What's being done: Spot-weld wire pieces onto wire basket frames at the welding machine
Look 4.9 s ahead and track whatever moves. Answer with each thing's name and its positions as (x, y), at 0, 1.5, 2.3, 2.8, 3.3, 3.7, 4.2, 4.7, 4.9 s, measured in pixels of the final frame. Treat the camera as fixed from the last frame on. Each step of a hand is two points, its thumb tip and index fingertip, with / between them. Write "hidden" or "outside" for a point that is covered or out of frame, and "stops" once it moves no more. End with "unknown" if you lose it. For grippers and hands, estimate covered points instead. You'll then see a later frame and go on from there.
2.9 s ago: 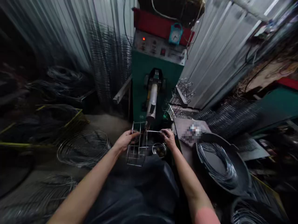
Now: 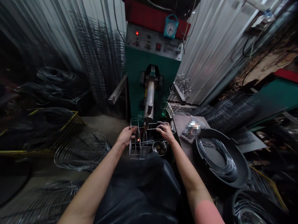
wire basket frame with long loop handle: (140, 139) (143, 182) (129, 177) (121, 173) (122, 176) (124, 169) (133, 155) (137, 148) (138, 147)
left hand: (140, 127)/(137, 128) (123, 217)/(121, 191) (120, 187)/(119, 171) unknown
right hand: (157, 128)/(156, 129) (165, 139)/(153, 149) (181, 174)/(176, 167) (173, 173)/(170, 170) (158, 173)/(155, 167) (149, 163)/(146, 160) (151, 145)/(150, 144) (152, 136)/(154, 137) (153, 135)/(154, 136)

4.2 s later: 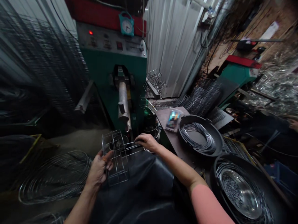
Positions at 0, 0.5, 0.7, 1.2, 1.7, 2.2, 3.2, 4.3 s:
wire basket frame with long loop handle: (117, 157) (120, 150) (121, 149) (123, 147) (124, 147) (122, 146) (123, 141) (124, 142)
left hand: (116, 152)/(111, 148) (117, 143)/(113, 140) (118, 142)/(114, 139) (119, 137)/(115, 136) (120, 137)/(115, 138) (120, 138)/(116, 137) (118, 134)/(113, 133) (119, 132)/(114, 133)
right hand: (135, 143)/(134, 143) (135, 135)/(137, 135) (135, 133)/(137, 134) (135, 129)/(138, 130) (139, 129)/(139, 128) (135, 134)/(138, 135) (136, 126)/(139, 129) (135, 126)/(138, 128)

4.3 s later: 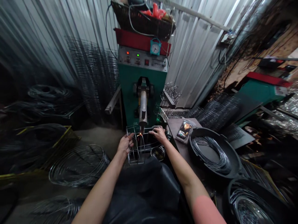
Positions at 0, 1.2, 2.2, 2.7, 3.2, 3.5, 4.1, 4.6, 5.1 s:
wire basket frame with long loop handle: (138, 145) (122, 166) (138, 197) (137, 194) (141, 199) (141, 200) (139, 200) (138, 200) (141, 186)
left hand: (135, 134)/(131, 134) (99, 165)/(104, 158) (135, 143)/(134, 136) unknown
right hand: (149, 131)/(151, 134) (165, 150)/(163, 146) (151, 136)/(150, 137) (150, 148)/(146, 142) (152, 148)/(147, 143) (152, 147)/(146, 142) (152, 148)/(145, 142) (150, 147)/(145, 142) (152, 140)/(146, 135)

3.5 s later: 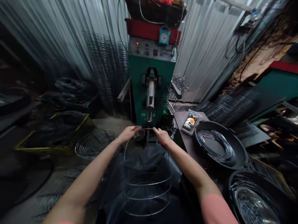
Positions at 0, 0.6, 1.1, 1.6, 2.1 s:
wire basket frame with long loop handle: (147, 174) (145, 175) (145, 174) (147, 165) (148, 162)
left hand: (142, 128)/(142, 129) (141, 132)/(146, 129) (139, 131)/(144, 129) (141, 125)/(146, 123) (143, 124)/(146, 122)
right hand: (158, 133)/(153, 129) (158, 134)/(152, 129) (156, 134)/(152, 128) (158, 127)/(153, 122) (158, 125)/(153, 122)

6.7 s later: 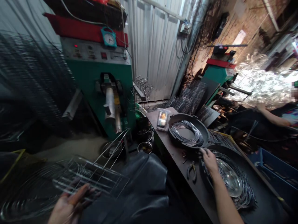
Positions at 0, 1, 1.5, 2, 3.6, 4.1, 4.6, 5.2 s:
wire basket frame with long loop handle: hidden (103, 173) (103, 167) (100, 160) (100, 180) hidden hidden (104, 169)
short wire piece: hidden (121, 141) (120, 138) (118, 133) hidden hidden hidden hidden
right hand: (200, 149)/(198, 152) (122, 140)/(123, 146) (120, 137)/(122, 142) (119, 133)/(121, 136) (121, 161)/(120, 170) (147, 156)/(145, 153) (218, 176)/(218, 176) (220, 177)/(220, 177)

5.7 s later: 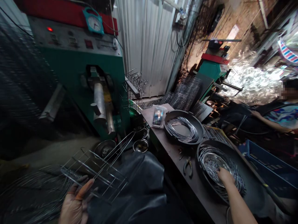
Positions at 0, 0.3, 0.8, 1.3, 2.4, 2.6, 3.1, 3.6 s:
wire basket frame with long loop handle: (97, 173) (96, 174) (97, 179) (96, 182) (97, 190) (97, 185) (99, 175) (97, 170)
short wire piece: hidden hidden (134, 144) (119, 145) (117, 151) (114, 148) (113, 141) (112, 136)
left hand: (94, 189)/(87, 182) (92, 184)/(86, 182) (92, 193)/(84, 190) (88, 197)/(87, 193) (115, 159)/(111, 158) (113, 155)/(111, 154) (113, 148)/(110, 147) (112, 143)/(108, 142)
right hand: (218, 171)/(218, 171) (216, 163)/(217, 166) (135, 145)/(137, 148) (120, 145)/(122, 149) (117, 150)/(118, 154) (116, 146)/(117, 151) (114, 139)/(117, 145) (113, 134)/(115, 139)

